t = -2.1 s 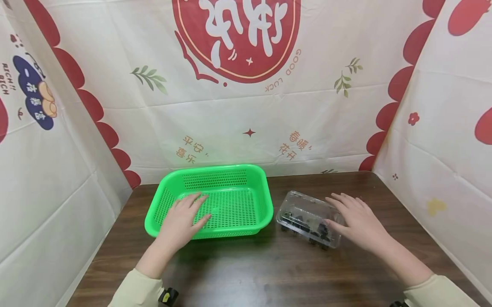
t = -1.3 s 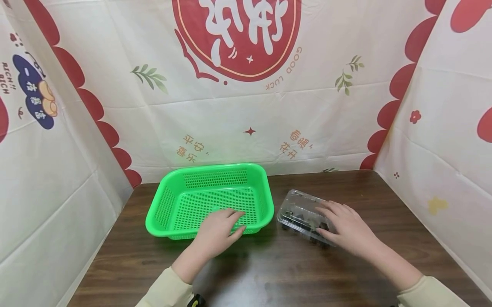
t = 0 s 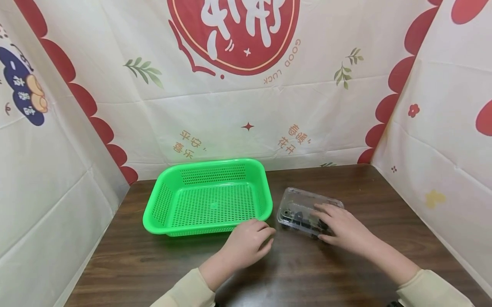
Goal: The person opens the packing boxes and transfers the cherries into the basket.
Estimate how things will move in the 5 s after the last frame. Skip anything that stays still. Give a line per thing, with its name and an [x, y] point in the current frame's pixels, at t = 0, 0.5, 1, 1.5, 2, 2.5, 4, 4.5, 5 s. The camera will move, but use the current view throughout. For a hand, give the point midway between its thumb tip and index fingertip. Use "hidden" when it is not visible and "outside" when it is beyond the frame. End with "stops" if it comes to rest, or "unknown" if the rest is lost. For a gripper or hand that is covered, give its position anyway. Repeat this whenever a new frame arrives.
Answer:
clear plastic clamshell box: [310, 213] [309, 216] [310, 220] [310, 222] [310, 222] [311, 223] [316, 225] stops
left hand: [281, 235] [285, 237] [290, 235] [288, 232] [286, 226] [290, 228] [296, 237] [294, 238] [291, 236]
right hand: [322, 225] [325, 229] [329, 234] [335, 234] [337, 233] [340, 230] [311, 226] [309, 231] [312, 237]

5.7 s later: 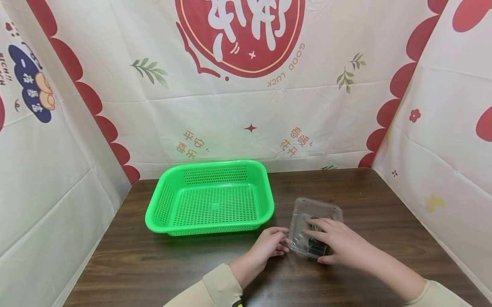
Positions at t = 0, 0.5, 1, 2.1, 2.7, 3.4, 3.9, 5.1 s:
clear plastic clamshell box: [314, 229] [313, 228] [310, 227] [312, 228] [312, 228] [313, 226] [314, 222] [313, 217]
left hand: [295, 235] [290, 229] [287, 225] [286, 222] [287, 222] [289, 222] stops
right hand: [317, 247] [323, 248] [332, 245] [326, 252] [319, 242] [326, 242] [332, 239] [338, 233]

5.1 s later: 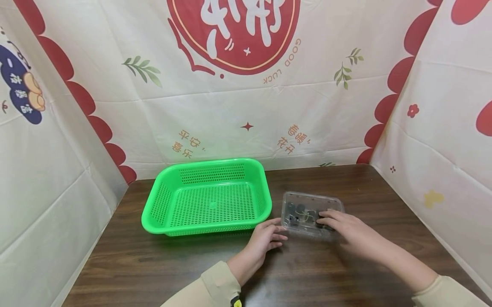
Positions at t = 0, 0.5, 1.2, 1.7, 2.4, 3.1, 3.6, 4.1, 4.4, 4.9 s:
right hand: [337, 231] [335, 226] [304, 225] [299, 228] [298, 227] [297, 229] [296, 232] [296, 230] [297, 228] [305, 229]

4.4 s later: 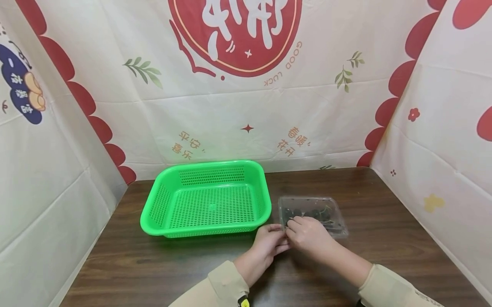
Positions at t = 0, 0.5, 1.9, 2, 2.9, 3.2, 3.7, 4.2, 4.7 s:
right hand: [297, 231] [304, 232] [343, 240] [345, 240] [346, 239] [349, 240] [352, 238] [352, 240] [347, 243]

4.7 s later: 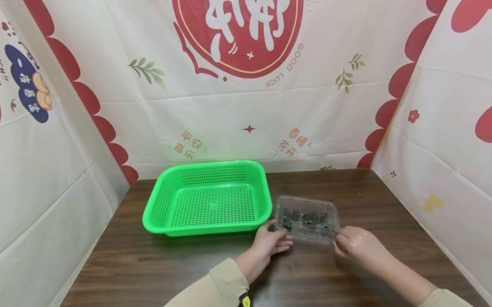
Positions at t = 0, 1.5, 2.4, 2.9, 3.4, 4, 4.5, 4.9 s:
clear plastic clamshell box: [307, 219] [310, 223] [309, 218] [307, 213] [308, 209] stops
left hand: [288, 225] [292, 225] [290, 226] [291, 225] [291, 224] [291, 225] [288, 227] [285, 235]
right hand: [347, 242] [351, 227] [351, 200] [347, 191] [348, 189] [343, 195] [334, 205] [332, 210]

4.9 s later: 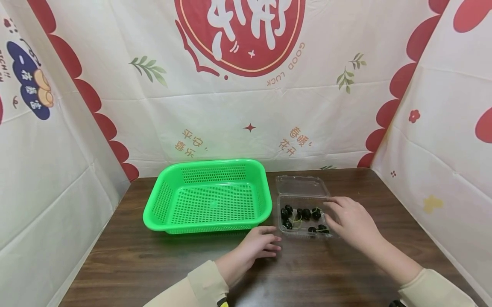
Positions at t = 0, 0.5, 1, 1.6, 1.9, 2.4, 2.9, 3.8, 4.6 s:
green plastic basket: [209, 197] [209, 197] [209, 197] [209, 197] [209, 197] [209, 197] [209, 197] [210, 197] [221, 194]
left hand: [285, 234] [275, 240] [257, 231] [220, 208] [203, 199] [181, 194] [171, 195] [163, 191] [174, 187]
right hand: [332, 210] [334, 214] [339, 218] [342, 224] [340, 226] [335, 229] [334, 231] [335, 230] [341, 227]

